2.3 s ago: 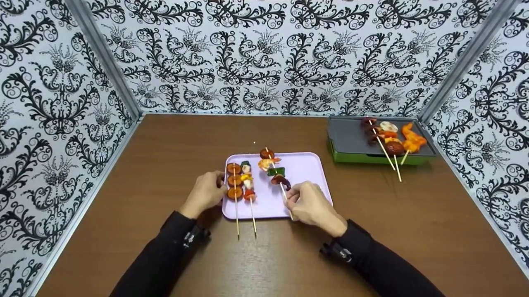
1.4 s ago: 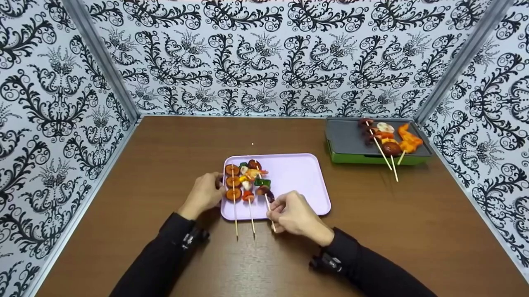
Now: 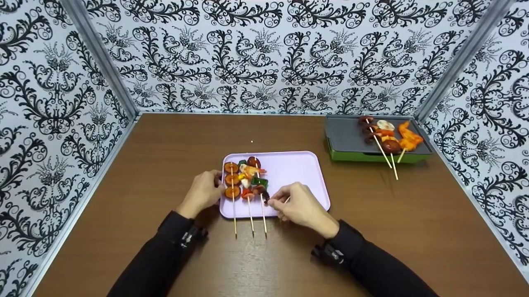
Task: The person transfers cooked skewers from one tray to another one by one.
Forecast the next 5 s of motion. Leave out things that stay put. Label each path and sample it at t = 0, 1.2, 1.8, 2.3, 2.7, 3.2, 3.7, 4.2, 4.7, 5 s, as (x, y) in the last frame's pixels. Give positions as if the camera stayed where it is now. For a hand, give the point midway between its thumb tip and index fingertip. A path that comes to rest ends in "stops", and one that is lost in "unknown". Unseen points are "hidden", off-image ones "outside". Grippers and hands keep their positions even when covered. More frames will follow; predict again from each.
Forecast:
right hand: (271, 206) (297, 174) (309, 164) (325, 156) (344, 151) (364, 146) (375, 147) (382, 152) (386, 155) (384, 156)

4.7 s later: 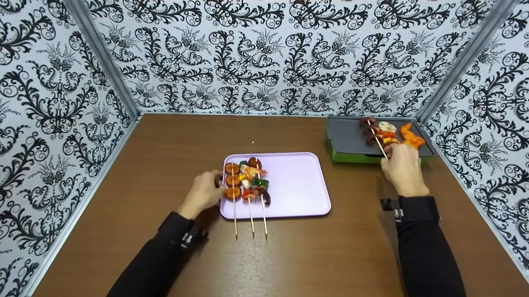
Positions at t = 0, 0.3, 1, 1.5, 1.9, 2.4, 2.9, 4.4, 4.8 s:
dark octopus tentacle skewer: (374, 135) (374, 135) (369, 136) (365, 137) (365, 137) (366, 134) (360, 131) (330, 134) (320, 137)
right hand: (388, 157) (385, 157) (380, 162) (374, 166) (372, 167) (370, 166) (365, 164) (337, 172) (329, 176)

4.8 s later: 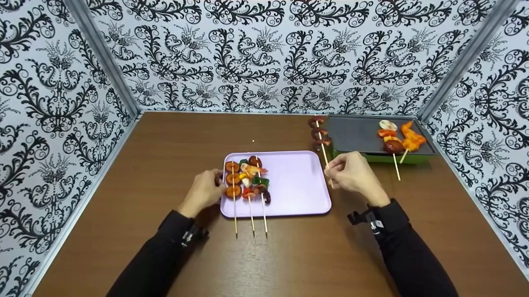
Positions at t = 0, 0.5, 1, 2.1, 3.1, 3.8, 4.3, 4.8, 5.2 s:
dark octopus tentacle skewer: (321, 136) (308, 143) (299, 147) (282, 163) (273, 175) stops
right hand: (330, 174) (319, 181) (313, 185) (297, 199) (288, 212) (283, 214) (284, 214) (286, 210) (290, 203)

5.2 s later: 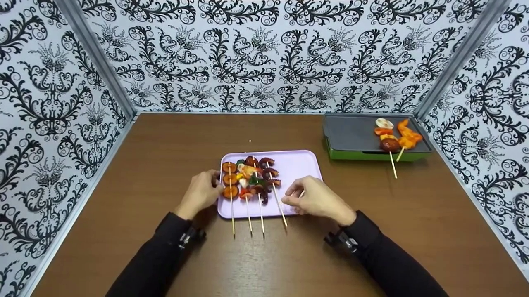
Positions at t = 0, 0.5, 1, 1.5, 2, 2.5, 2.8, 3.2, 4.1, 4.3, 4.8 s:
right hand: (287, 203) (293, 188) (303, 176) (329, 163) (353, 153) (376, 144) (392, 142) (400, 148) (396, 161) (395, 166) (391, 168)

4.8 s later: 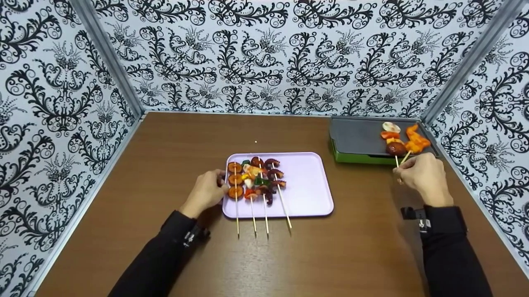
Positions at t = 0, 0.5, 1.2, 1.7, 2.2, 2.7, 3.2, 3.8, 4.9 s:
mushroom, pepper and onion skewer: (393, 140) (393, 140) (386, 134) (377, 130) (365, 131) (353, 134) (341, 139) (322, 150) (305, 163)
right hand: (397, 173) (396, 172) (391, 169) (381, 167) (369, 170) (358, 175) (347, 180) (332, 190) (316, 204)

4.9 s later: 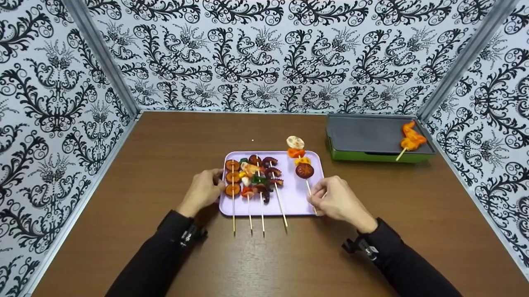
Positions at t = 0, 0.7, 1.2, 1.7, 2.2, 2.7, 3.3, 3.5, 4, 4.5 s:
mushroom, pepper and onion skewer: (302, 161) (293, 172) (290, 177) stops
right hand: (313, 202) (306, 211) (304, 216) (299, 219) (298, 217) (299, 213) (306, 203) (310, 197) (321, 184) (333, 168)

